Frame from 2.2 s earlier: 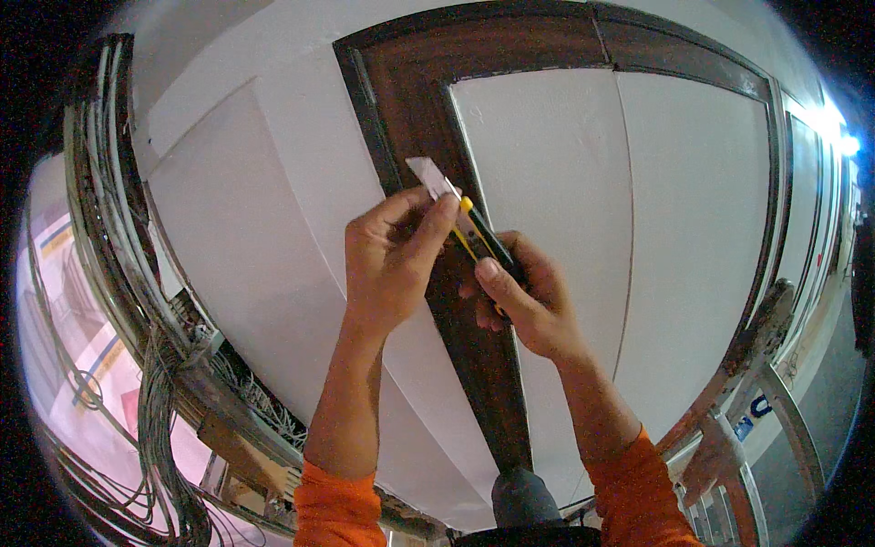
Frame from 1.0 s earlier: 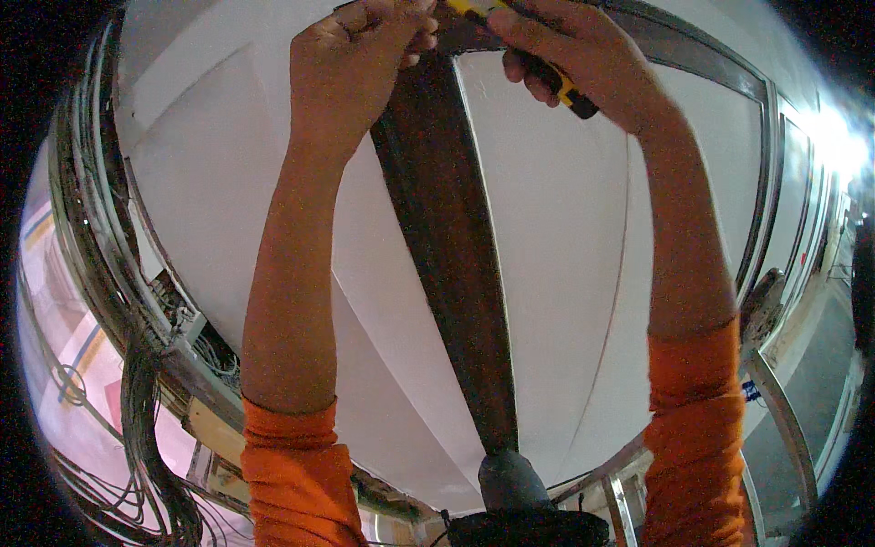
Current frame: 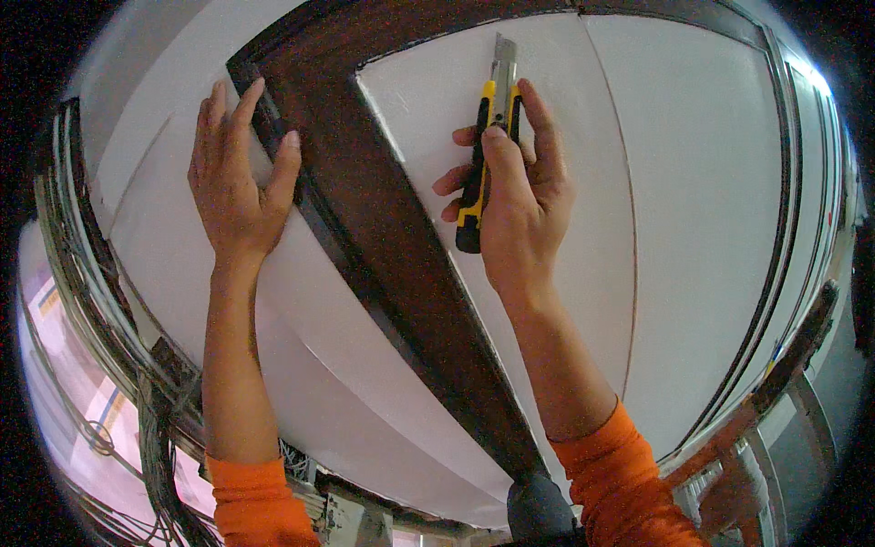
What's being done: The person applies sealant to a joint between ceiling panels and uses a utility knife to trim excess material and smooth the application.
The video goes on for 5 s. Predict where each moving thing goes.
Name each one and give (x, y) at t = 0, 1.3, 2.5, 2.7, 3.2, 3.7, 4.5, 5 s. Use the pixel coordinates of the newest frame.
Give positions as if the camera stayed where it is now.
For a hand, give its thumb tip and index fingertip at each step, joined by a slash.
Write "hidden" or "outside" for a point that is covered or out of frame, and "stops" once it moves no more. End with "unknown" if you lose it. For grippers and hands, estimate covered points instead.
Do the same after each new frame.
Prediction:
yellow and black utility knife: (492, 139) (451, 135) (452, 121) (436, 138) (438, 120) (439, 112) (438, 110) (444, 105)
left hand: (284, 130)/(259, 80) (290, 135)/(261, 84) (297, 131)/(265, 87) (332, 106)/(297, 65) (372, 102)/(336, 65) (375, 105)/(338, 66) (383, 104)/(335, 67) (390, 100)/(334, 68)
right hand: (496, 130)/(522, 88) (446, 134)/(481, 90) (459, 149)/(456, 102) (439, 163)/(442, 121) (450, 145)/(447, 107) (455, 135)/(451, 101) (455, 135)/(452, 102) (464, 130)/(457, 95)

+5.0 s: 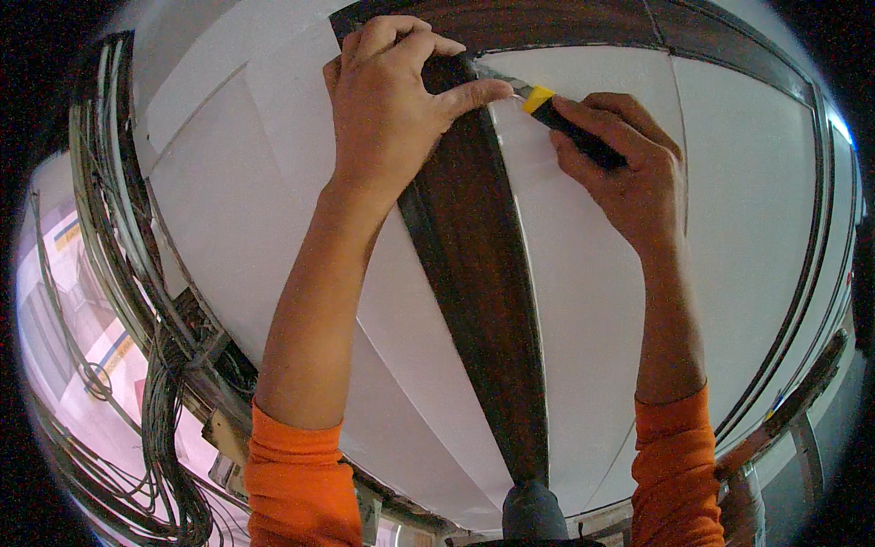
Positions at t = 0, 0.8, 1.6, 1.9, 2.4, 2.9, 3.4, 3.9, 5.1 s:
yellow and black utility knife: (551, 114) (561, 99) (571, 113) (563, 104) (559, 99) (560, 101) (572, 103) (588, 109) (578, 103)
left hand: (499, 95)/(447, 50) (512, 92)/(453, 50) (520, 109)/(452, 48) (506, 101)/(452, 54) (501, 96)/(453, 55) (508, 94)/(447, 54) (515, 93)/(443, 53) (533, 99)/(454, 52) (520, 91)/(449, 54)
right hand: (564, 141)/(566, 107) (574, 123)/(574, 88) (582, 141)/(583, 103) (575, 131)/(574, 94) (573, 123)/(571, 89) (573, 129)/(574, 90) (580, 129)/(585, 93) (595, 136)/(602, 100) (586, 130)/(591, 96)

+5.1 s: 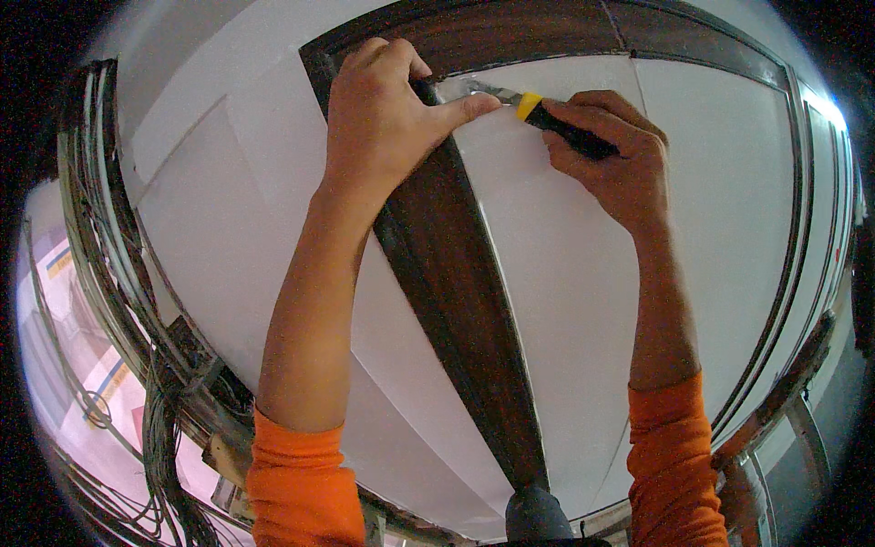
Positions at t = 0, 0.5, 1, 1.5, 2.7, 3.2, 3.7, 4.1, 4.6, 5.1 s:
yellow and black utility knife: (541, 116) (560, 114) (571, 113) (591, 112) (606, 196) (603, 202) (598, 186) (525, 131) stops
left hand: (485, 109)/(415, 78) (502, 108)/(416, 78) (510, 105)/(412, 65) (538, 103)/(428, 71) (516, 75)/(505, 69) (518, 61)/(505, 53) (465, 183)/(449, 176) (430, 120)/(414, 67) (436, 110)/(428, 71) (443, 113)/(435, 69)
right hand: (551, 141)/(554, 108) (570, 138)/(572, 104) (581, 136)/(585, 105) (598, 137)/(604, 106) (600, 215)/(604, 194) (598, 221)/(603, 199) (597, 204)/(600, 184) (538, 154)/(547, 119) stops

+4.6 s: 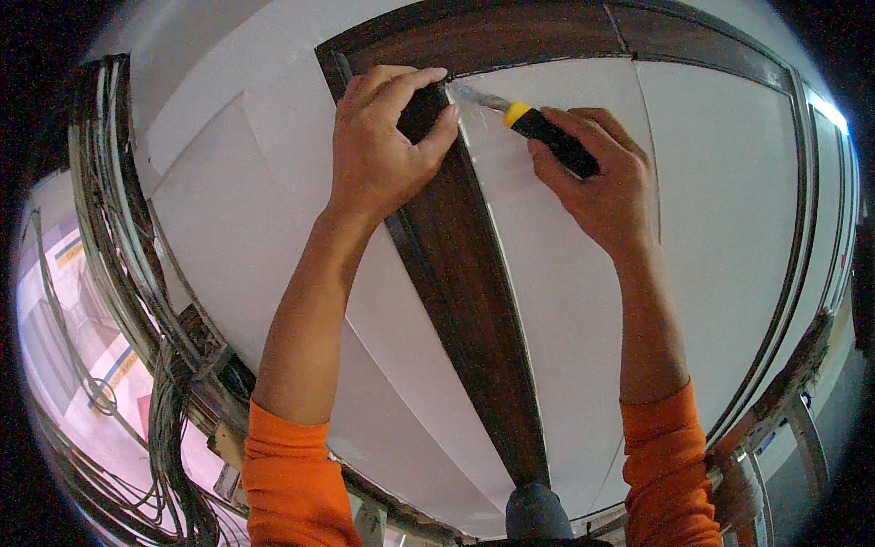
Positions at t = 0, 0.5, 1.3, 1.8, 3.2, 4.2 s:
yellow and black utility knife: (529, 124) (533, 125) (528, 119) (553, 113) (585, 107) (637, 108)
left hand: (447, 109)/(441, 72) (454, 111)/(447, 69) (469, 111)/(444, 74) (488, 102)/(440, 69) (535, 98)/(489, 58) (587, 92)/(536, 51)
right hand: (539, 147)/(551, 114) (543, 148)/(553, 117) (542, 141)/(549, 105) (566, 137)/(576, 105) (595, 132)/(604, 97) (642, 130)/(651, 106)

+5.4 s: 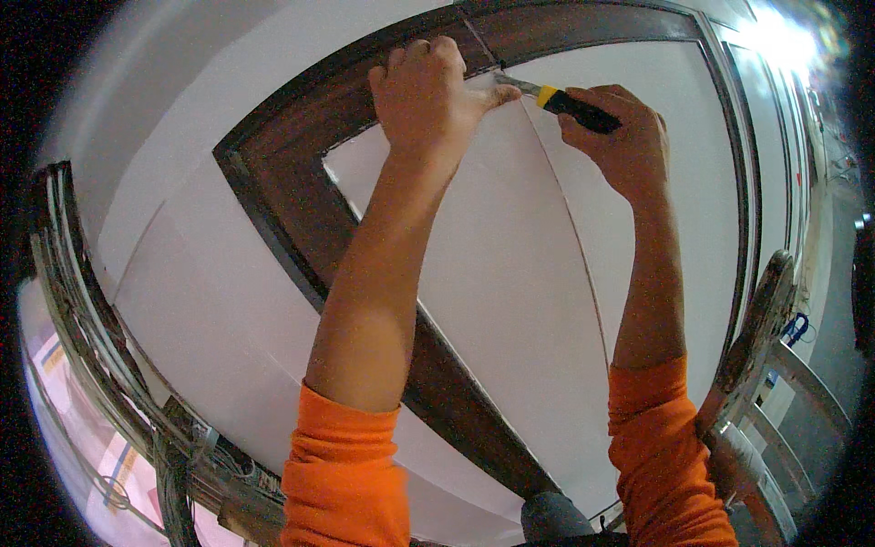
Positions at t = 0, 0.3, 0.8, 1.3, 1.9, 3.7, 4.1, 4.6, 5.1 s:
yellow and black utility knife: (558, 103) (547, 110) (547, 107) (553, 105) (551, 114) (398, 178) (394, 175) (419, 161) (488, 132)
left hand: (513, 93)/(449, 65) (513, 108)/(451, 71) (499, 99)/(451, 72) (504, 95)/(450, 70) (510, 104)/(446, 70) (303, 181)/(296, 152) (340, 188)/(309, 152) (363, 166)/(311, 152) (393, 145)/(340, 130)
right hand: (561, 119)/(571, 97) (551, 128)/(560, 103) (554, 125)/(561, 101) (556, 122)/(566, 100) (559, 132)/(569, 106) (412, 194)/(414, 164) (409, 192)/(409, 162) (434, 177)/(436, 146) (491, 149)/(500, 126)

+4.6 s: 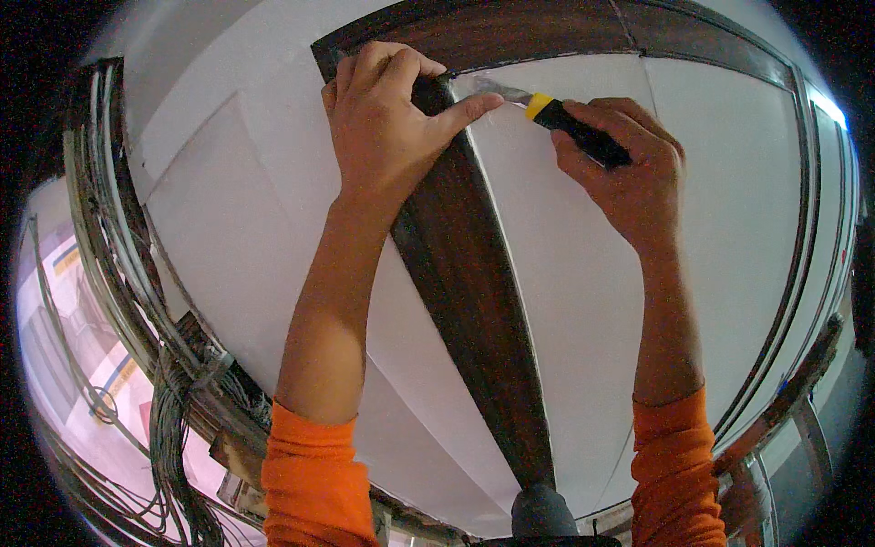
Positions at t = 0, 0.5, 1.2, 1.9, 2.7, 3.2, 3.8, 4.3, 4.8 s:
yellow and black utility knife: (554, 116) (624, 112) (631, 138) (581, 103) (553, 48) (546, 50) (547, 51) (546, 48) (544, 45)
left hand: (488, 104)/(433, 73) (526, 93)/(472, 59) (473, 85)/(460, 65) (457, 100)/(449, 63) (462, 98)/(451, 53) (467, 104)/(465, 67) (469, 103)/(467, 70) (465, 101)/(466, 72) (464, 98)/(464, 74)
right hand: (566, 138)/(575, 107) (624, 129)/(634, 111) (653, 142)/(624, 145) (591, 120)/(591, 104) (546, 66)/(564, 40) (537, 68)/(560, 41) (542, 69)/(559, 42) (540, 67)/(562, 41) (541, 60)/(556, 43)

